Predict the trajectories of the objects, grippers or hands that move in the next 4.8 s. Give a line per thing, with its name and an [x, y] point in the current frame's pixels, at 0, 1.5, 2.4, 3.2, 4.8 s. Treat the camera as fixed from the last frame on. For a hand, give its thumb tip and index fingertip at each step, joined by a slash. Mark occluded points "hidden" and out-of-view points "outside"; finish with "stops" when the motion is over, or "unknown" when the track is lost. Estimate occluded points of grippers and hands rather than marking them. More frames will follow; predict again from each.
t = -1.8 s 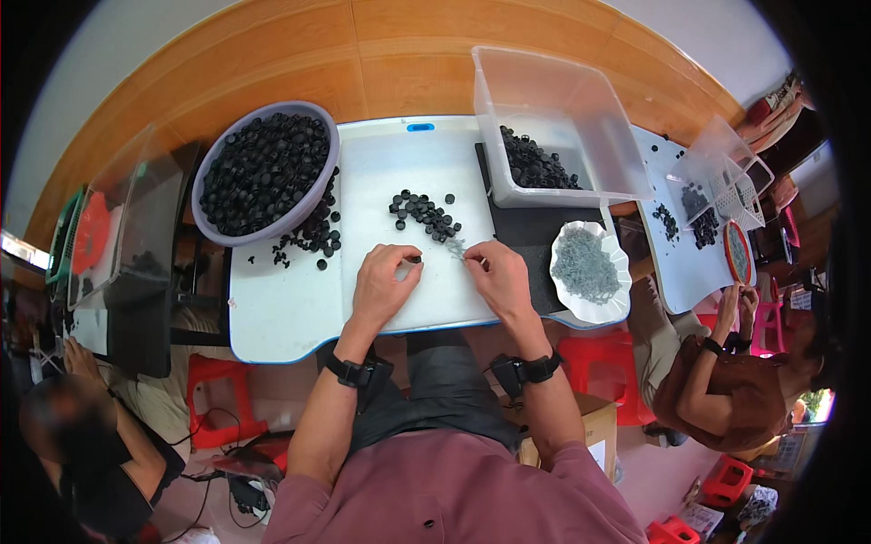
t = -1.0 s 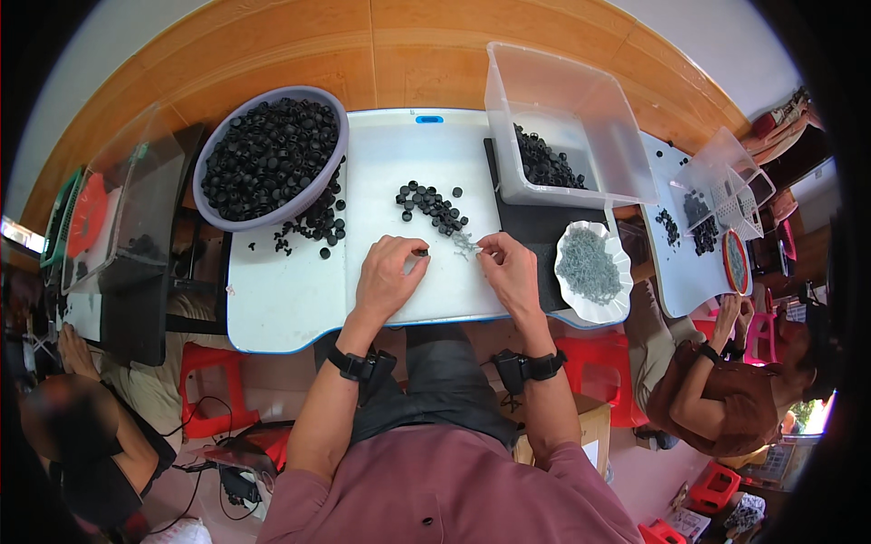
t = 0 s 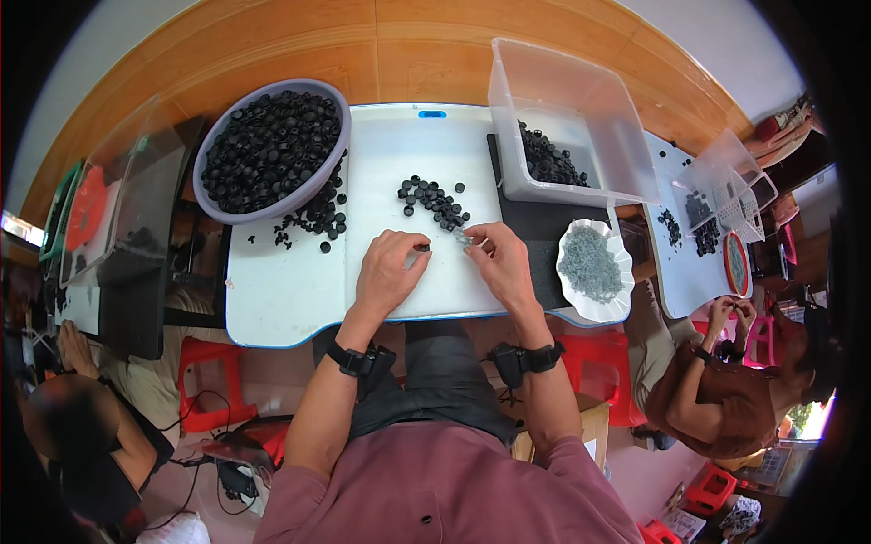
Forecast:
tiny grey plastic pin: [464, 241] [434, 247] hidden [434, 249] [434, 246]
right hand: [474, 246]/[472, 234] [436, 249]/[437, 243] [432, 251]/[434, 249] [441, 251]/[438, 243] [436, 249]/[436, 240]

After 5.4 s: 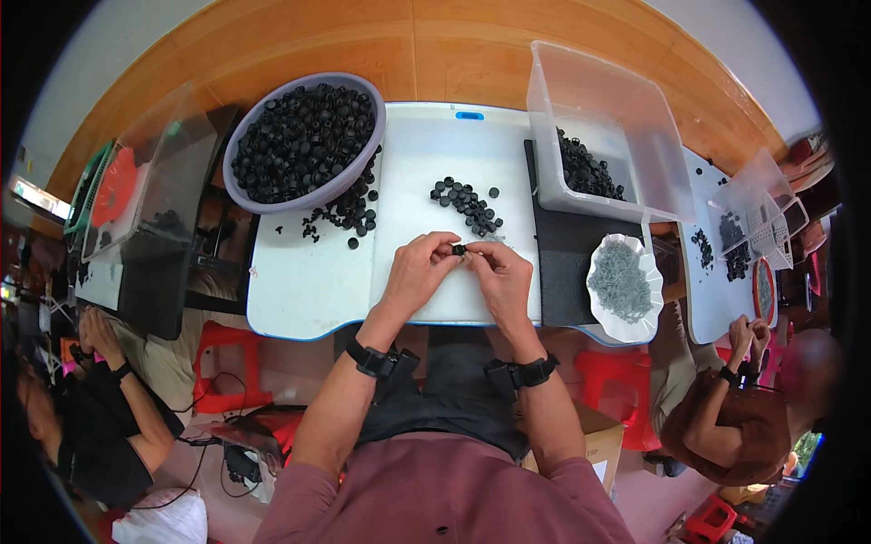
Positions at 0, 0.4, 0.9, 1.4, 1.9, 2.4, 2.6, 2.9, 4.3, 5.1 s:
small black plastic cap: hidden hidden hidden hidden hidden hidden hidden hidden [417, 191] [435, 206]
left hand: [458, 259]/[455, 241] [459, 259]/[454, 243] [458, 258]/[452, 245] [455, 256]/[452, 240] [454, 253]/[454, 239] [455, 261]/[455, 245] [455, 263]/[455, 246] [452, 259]/[454, 246] [421, 206]/[425, 188] [433, 217]/[431, 202]
right hand: [470, 255]/[470, 246] [472, 254]/[470, 247] [467, 256]/[468, 251] [465, 258]/[462, 252] [465, 258]/[461, 244] [467, 254]/[467, 247] [467, 255]/[466, 249] [463, 253]/[463, 248] [496, 245]/[497, 239] [482, 246]/[481, 239]

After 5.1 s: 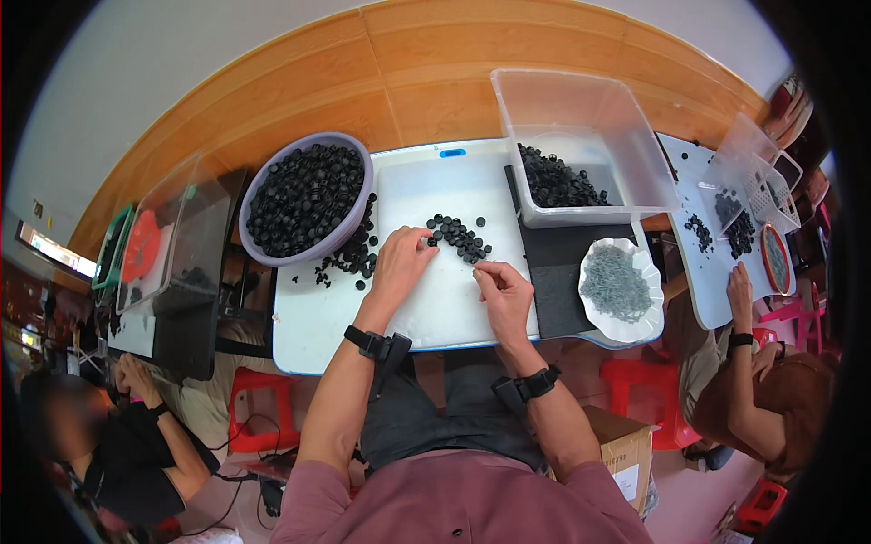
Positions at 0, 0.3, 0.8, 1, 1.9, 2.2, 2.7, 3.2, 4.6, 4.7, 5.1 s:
small black plastic cap: [431, 242] [435, 248] [435, 249] [434, 252] [446, 266] [449, 273] [451, 275] [448, 275] [453, 277] stops
left hand: [431, 252]/[427, 239] [435, 256]/[426, 247] [436, 259]/[431, 248] [430, 260]/[427, 247] [444, 274]/[441, 265] [448, 280]/[445, 270] [449, 282]/[447, 271] [447, 283]/[444, 272] [451, 283]/[449, 272] stops
right hand: [476, 272]/[475, 267] [475, 272]/[475, 267] [474, 272]/[474, 267] [474, 272]/[474, 267] [503, 268]/[503, 262] [514, 267]/[510, 260] [511, 275]/[509, 269] [505, 275]/[504, 272] [499, 291]/[496, 288] [497, 290]/[492, 285] [480, 280]/[480, 276]

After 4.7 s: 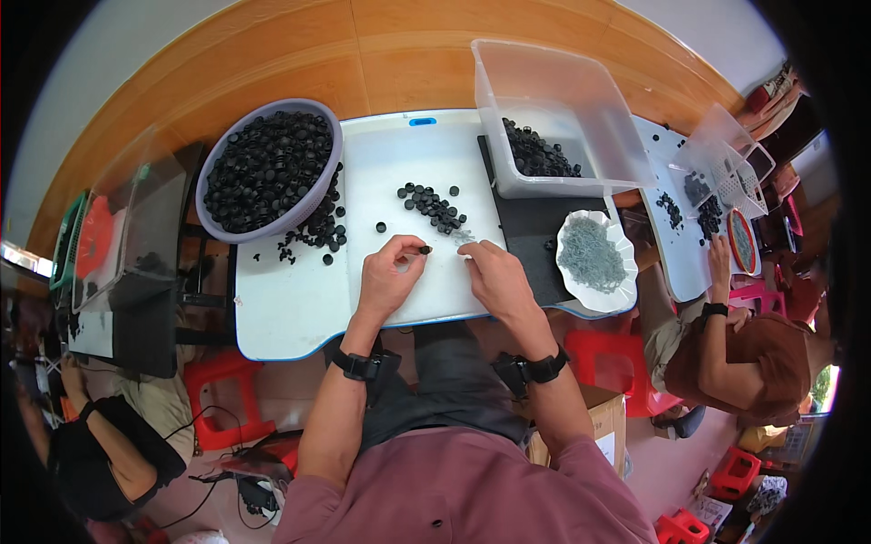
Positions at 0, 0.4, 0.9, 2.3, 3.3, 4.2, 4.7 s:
small black plastic cap: [381, 227] [381, 227] [381, 227] [381, 227] hidden [423, 251] [425, 253]
tiny grey plastic pin: [459, 250] [445, 249] [434, 251] [436, 251] hidden hidden hidden
left hand: [423, 256]/[421, 244] [424, 258]/[421, 246] [425, 260]/[422, 247] [431, 262]/[425, 249] [405, 246]/[397, 222] [423, 262]/[418, 243] [428, 262]/[421, 245]
right hand: [471, 261]/[465, 256] [454, 251]/[453, 246] [437, 252]/[435, 245] [440, 252]/[438, 247] [442, 257]/[440, 246] [436, 254]/[435, 244] [431, 257]/[433, 248]

